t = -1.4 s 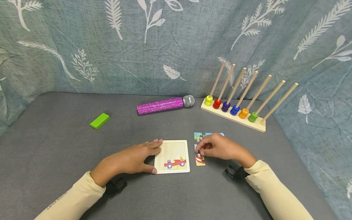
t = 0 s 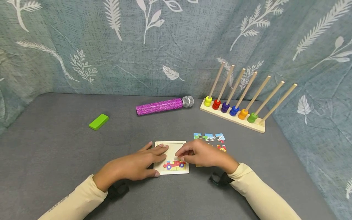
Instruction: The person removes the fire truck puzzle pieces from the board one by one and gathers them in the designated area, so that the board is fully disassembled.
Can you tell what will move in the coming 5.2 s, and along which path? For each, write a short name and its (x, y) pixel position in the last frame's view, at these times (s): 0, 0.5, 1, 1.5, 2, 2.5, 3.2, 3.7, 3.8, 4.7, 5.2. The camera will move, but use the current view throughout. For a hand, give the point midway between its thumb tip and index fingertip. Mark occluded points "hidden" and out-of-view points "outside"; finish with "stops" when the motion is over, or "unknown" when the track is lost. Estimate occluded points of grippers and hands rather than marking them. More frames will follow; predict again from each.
puzzle piece with blue wheel and red cab door: (171, 166) (171, 166) (171, 166) (170, 165) (170, 166) (169, 166) (169, 167) (174, 166) (174, 167) (191, 159) (202, 159)
right hand: (172, 157) (168, 158) (168, 159) (167, 159) (167, 159) (166, 160) (164, 164) (167, 160) (167, 161) (185, 154) (195, 153)

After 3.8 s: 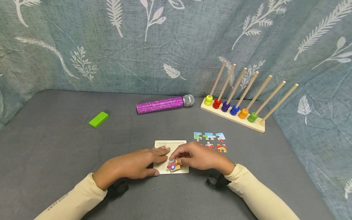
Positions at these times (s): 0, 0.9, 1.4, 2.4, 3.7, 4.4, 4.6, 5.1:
puzzle piece with blue wheel and red cab door: (174, 166) (192, 158) (202, 158) (213, 161) stops
right hand: (168, 159) (185, 153) (195, 152) (205, 156) (195, 153) (182, 156) (179, 155) (175, 156)

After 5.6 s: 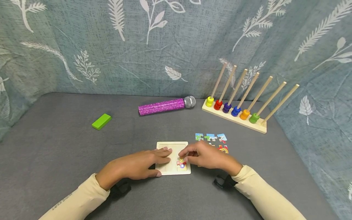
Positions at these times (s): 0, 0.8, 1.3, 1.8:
puzzle piece with blue wheel and yellow hose: (182, 164) (182, 164) (191, 160) (201, 159)
right hand: (175, 157) (173, 160) (181, 155) (191, 154)

